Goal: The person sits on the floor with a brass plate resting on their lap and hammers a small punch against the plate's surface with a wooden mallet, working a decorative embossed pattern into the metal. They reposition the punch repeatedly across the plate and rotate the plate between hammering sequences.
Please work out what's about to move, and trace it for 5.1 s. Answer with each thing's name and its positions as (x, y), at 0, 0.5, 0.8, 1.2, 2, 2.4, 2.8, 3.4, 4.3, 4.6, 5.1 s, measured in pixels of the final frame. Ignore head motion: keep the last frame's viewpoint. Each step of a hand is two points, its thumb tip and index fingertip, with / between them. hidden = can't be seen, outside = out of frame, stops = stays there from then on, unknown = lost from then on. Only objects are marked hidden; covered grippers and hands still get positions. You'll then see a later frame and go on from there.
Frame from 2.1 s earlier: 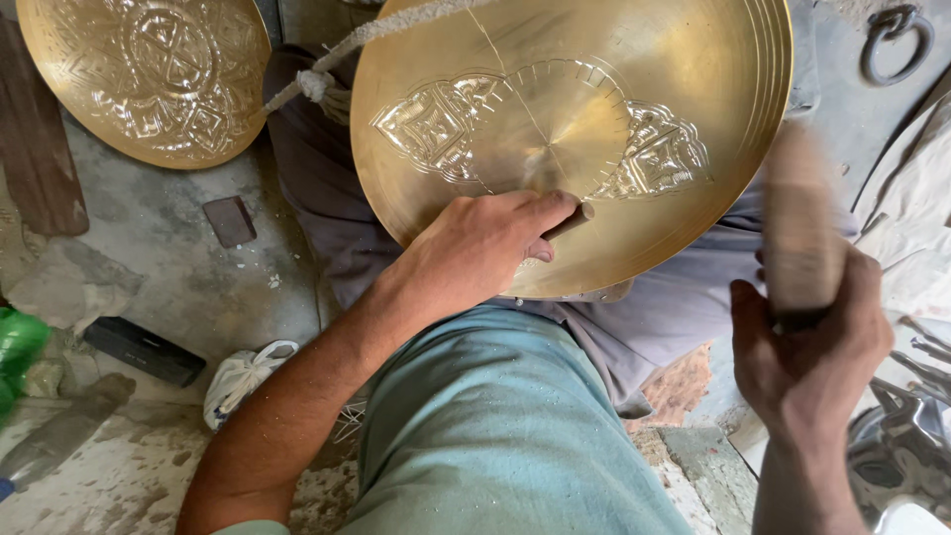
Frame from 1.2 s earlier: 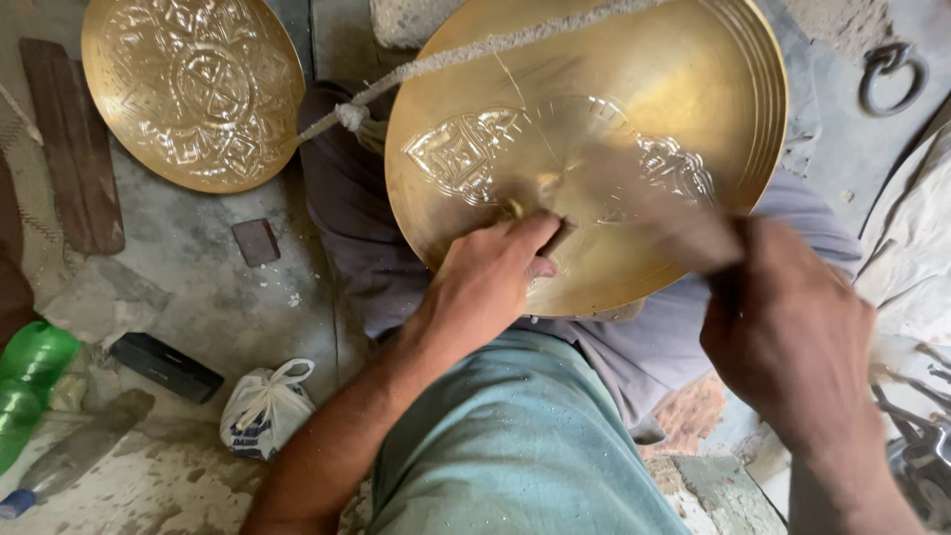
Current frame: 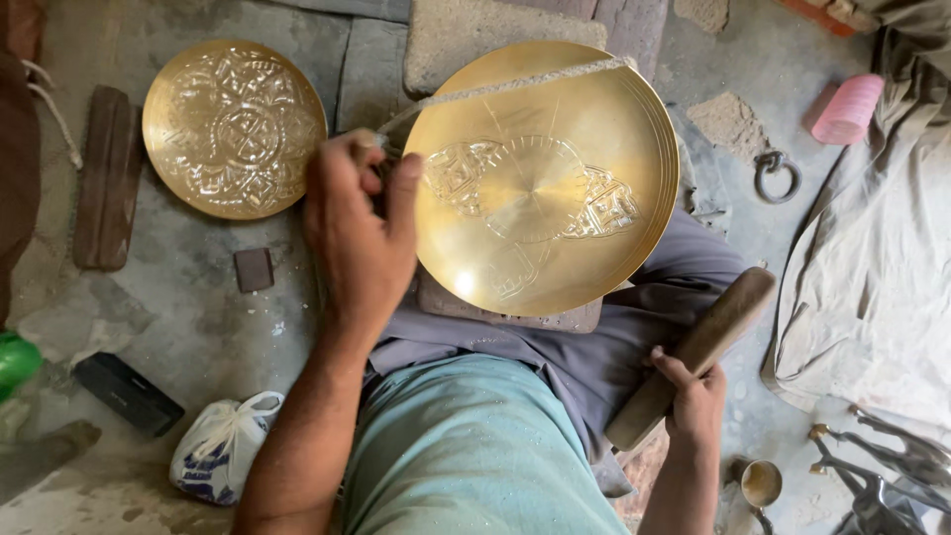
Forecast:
wooden mallet bar: (692, 358) (706, 426) (701, 433) (705, 408) (711, 342) (713, 328) (762, 319) (718, 296) (723, 288) (674, 268) (671, 251)
small metal punch: (379, 153) (311, 359) (376, 380) (239, 304) (343, 242) (396, 210) (576, 163) (613, 200) (607, 213) (604, 201) (587, 198)
left hand: (418, 177)/(382, 165) (315, 355)/(322, 347) (359, 372)/(379, 363) (265, 295)/(260, 303) (334, 250)/(326, 243) (413, 212)/(410, 201) (585, 197)/(583, 156) (581, 205)/(630, 190) (578, 200)/(620, 204) (566, 191)/(615, 190) (555, 198)/(595, 185)
right hand: (655, 351)/(665, 342) (675, 418)/(678, 388) (671, 425)/(675, 394) (674, 404)/(679, 375) (679, 340)/(682, 316) (682, 328)/(684, 308) (721, 320)/(750, 313) (677, 317)/(702, 315) (672, 297)/(714, 276) (661, 293)/(699, 269) (665, 277)/(701, 249)

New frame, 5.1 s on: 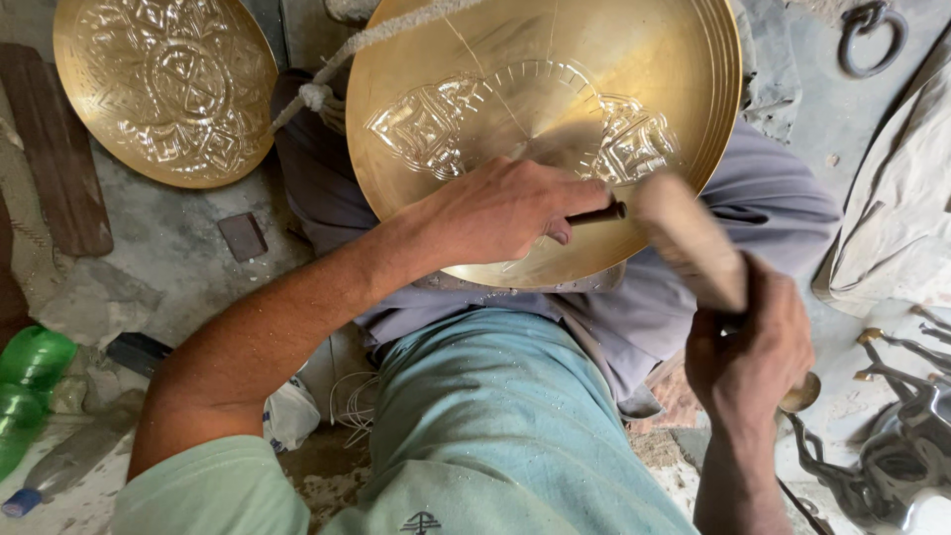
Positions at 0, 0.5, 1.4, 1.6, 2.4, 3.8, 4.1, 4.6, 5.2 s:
wooden mallet bar: (707, 265) (722, 251) (687, 244) (722, 204) (533, 185) (582, 161) (551, 164) (627, 225) (617, 214)
small metal punch: (593, 215) (573, 211) (525, 192) (417, 196) hidden (442, 212) (444, 213) (427, 228) (440, 234)
left hand: (550, 215)/(603, 199) (552, 227)/(586, 196) (520, 202)/(519, 178) (448, 194)/(427, 188) (453, 221)/(435, 213) (465, 220)/(433, 206) (470, 228)/(437, 220) (462, 236)/(438, 223) (477, 229)/(450, 214)
right hand: (698, 298)/(749, 264) (688, 287)/(725, 248) (709, 282)/(719, 224) (705, 262)/(744, 195) (588, 162)/(551, 118) (626, 159)/(572, 114) (622, 191)/(565, 120) (692, 252)/(655, 170) (637, 216)/(603, 148)

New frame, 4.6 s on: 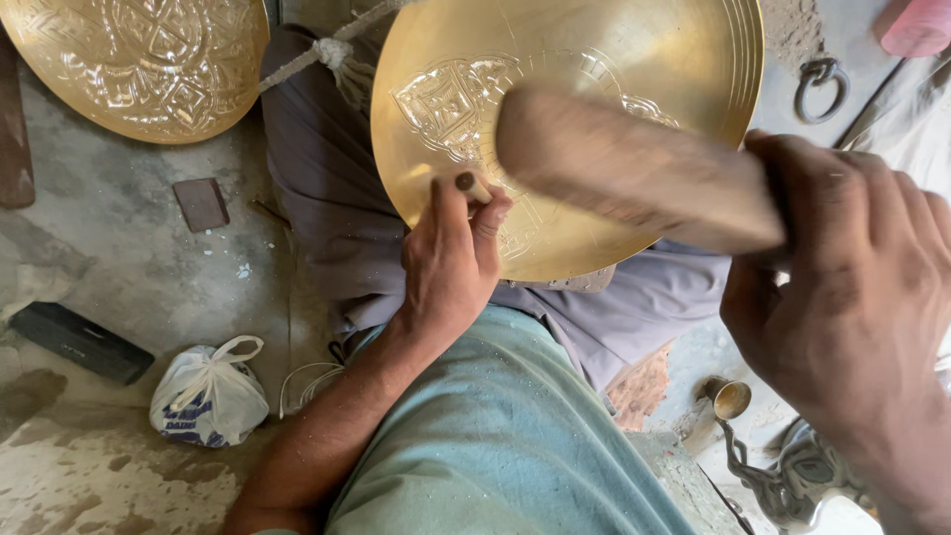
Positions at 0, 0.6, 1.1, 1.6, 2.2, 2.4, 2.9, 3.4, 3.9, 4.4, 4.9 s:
wooden mallet bar: (713, 196) (707, 184) (711, 184) (727, 216) (737, 283) (796, 277) (703, 270) (721, 218) (740, 190) (721, 180) (696, 140)
small metal punch: (475, 192) (483, 201) (488, 208) (543, 186) (599, 194) (604, 203) (596, 212) (540, 180) (514, 210) (515, 206) (517, 202)
left hand: (512, 204)/(486, 189) (518, 202)/(490, 184) (520, 205)/(494, 198) (552, 210)/(540, 177) (581, 213)/(600, 181) (575, 210)/(608, 188) (563, 212)/(604, 198) (548, 195)/(541, 173) (539, 209)/(516, 206) (529, 223)/(517, 231) (546, 206)/(524, 207)
right hand: (770, 228)/(766, 139) (720, 189)/(711, 115) (716, 174)/(715, 76) (759, 241)/(783, 169) (720, 317)/(770, 286) (708, 306)/(764, 275) (706, 285)/(745, 252) (759, 239)/(769, 196) (799, 220)/(800, 164) (705, 155)/(709, 99) (740, 153)/(711, 73)

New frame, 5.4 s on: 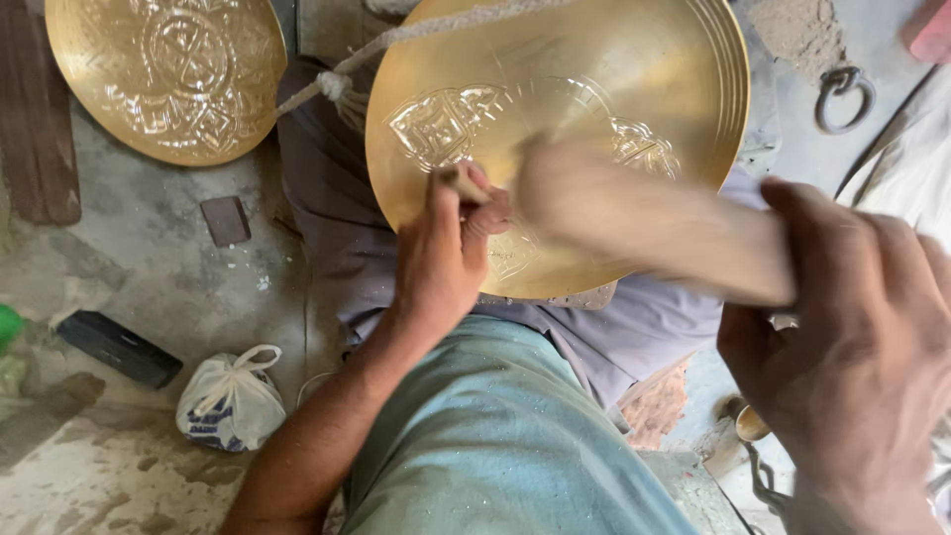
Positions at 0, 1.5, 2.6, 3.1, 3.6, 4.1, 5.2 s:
wooden mallet bar: (721, 245) (741, 305) (734, 198) (673, 330) (684, 356) (706, 355) (683, 285)
small metal punch: (470, 187) (576, 242) (505, 178) (598, 258) (616, 277) (610, 262) (579, 223)
large partly embossed brass plate: (556, 137) (556, 137) (508, 131) (490, 133) stops
left hand: (502, 201)/(484, 183) (546, 242)/(589, 229) (520, 205)/(517, 164) (555, 249)/(619, 251) (588, 256)/(631, 275) (573, 256)/(620, 256) (554, 238)/(593, 209)
right hand: (758, 278)/(780, 216) (652, 330)/(686, 315) (647, 235)/(689, 231) (621, 355)/(667, 342) (608, 342)/(659, 334) (626, 336)/(679, 330) (672, 305)/(719, 270)

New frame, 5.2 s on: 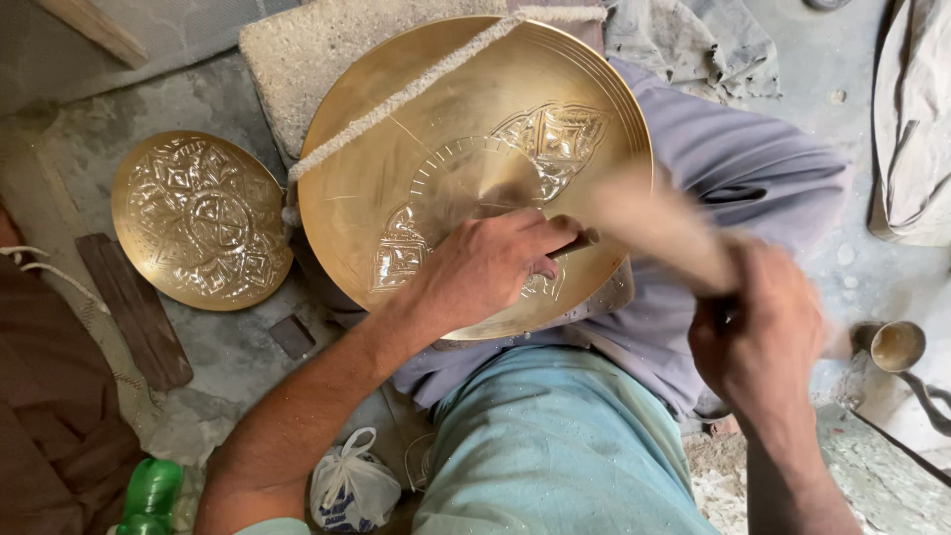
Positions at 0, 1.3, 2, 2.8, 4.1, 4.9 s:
wooden mallet bar: (706, 265) (822, 252) (831, 267) (896, 295) (728, 360) (800, 303)
small metal punch: (571, 245) (598, 242) (591, 254) (606, 259) (617, 321) (376, 346)
left hand: (553, 268)/(577, 228) (602, 262)/(606, 225) (602, 274)/(598, 240) (595, 282)/(619, 250) (581, 314)/(615, 309) (392, 347)/(370, 328)
right hand: (704, 287)/(736, 237) (807, 260)/(830, 203) (828, 293)/(833, 232) (790, 331)/(832, 292) (725, 373)/(761, 344) (751, 315)/(783, 299)

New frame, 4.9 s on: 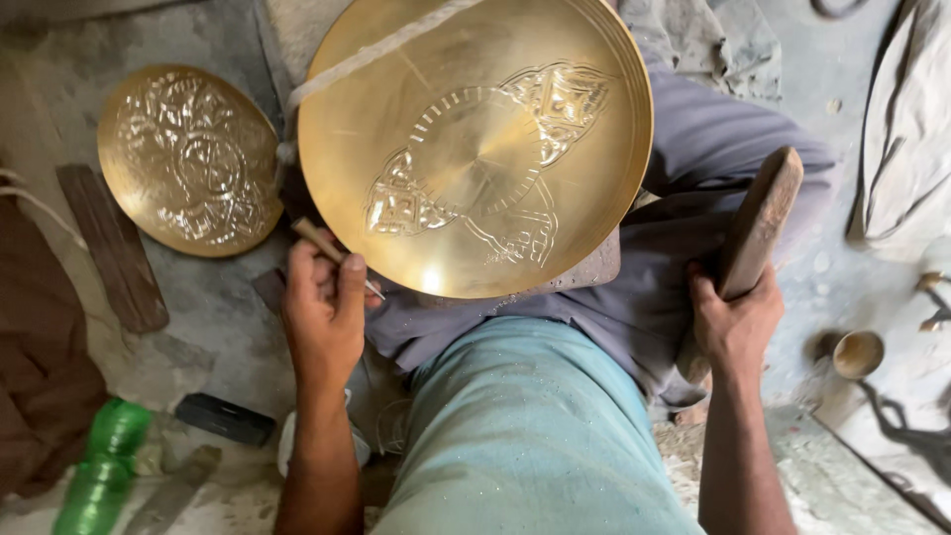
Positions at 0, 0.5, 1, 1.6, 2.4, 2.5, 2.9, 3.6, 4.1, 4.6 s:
wooden mallet bar: (743, 260) (750, 272) (703, 109) (520, 141) (488, 146) (482, 162) (481, 159) (460, 135) (556, 124) (526, 123)
small metal punch: (336, 254) (282, 219) (435, 212) (441, 238) (435, 235) hidden hidden hidden (427, 223) (436, 240)
left hand: (352, 256)/(331, 236) (332, 218)/(304, 209) (462, 201)/(441, 203) (463, 215)/(442, 207) (458, 203)/(440, 192) (460, 204)/(442, 193) (463, 213)/(444, 194) (448, 212)/(441, 201) (451, 209)/(437, 210) (461, 220)/(447, 209)
right hand: (698, 269)/(729, 258) (698, 279)/(727, 270) (721, 174)/(753, 100) (529, 134)/(467, 92) (538, 150)/(451, 76) (537, 149)/(444, 78) (539, 144)/(449, 74) (508, 112)/(472, 65) (512, 126)/(481, 91) (488, 105)/(452, 78)

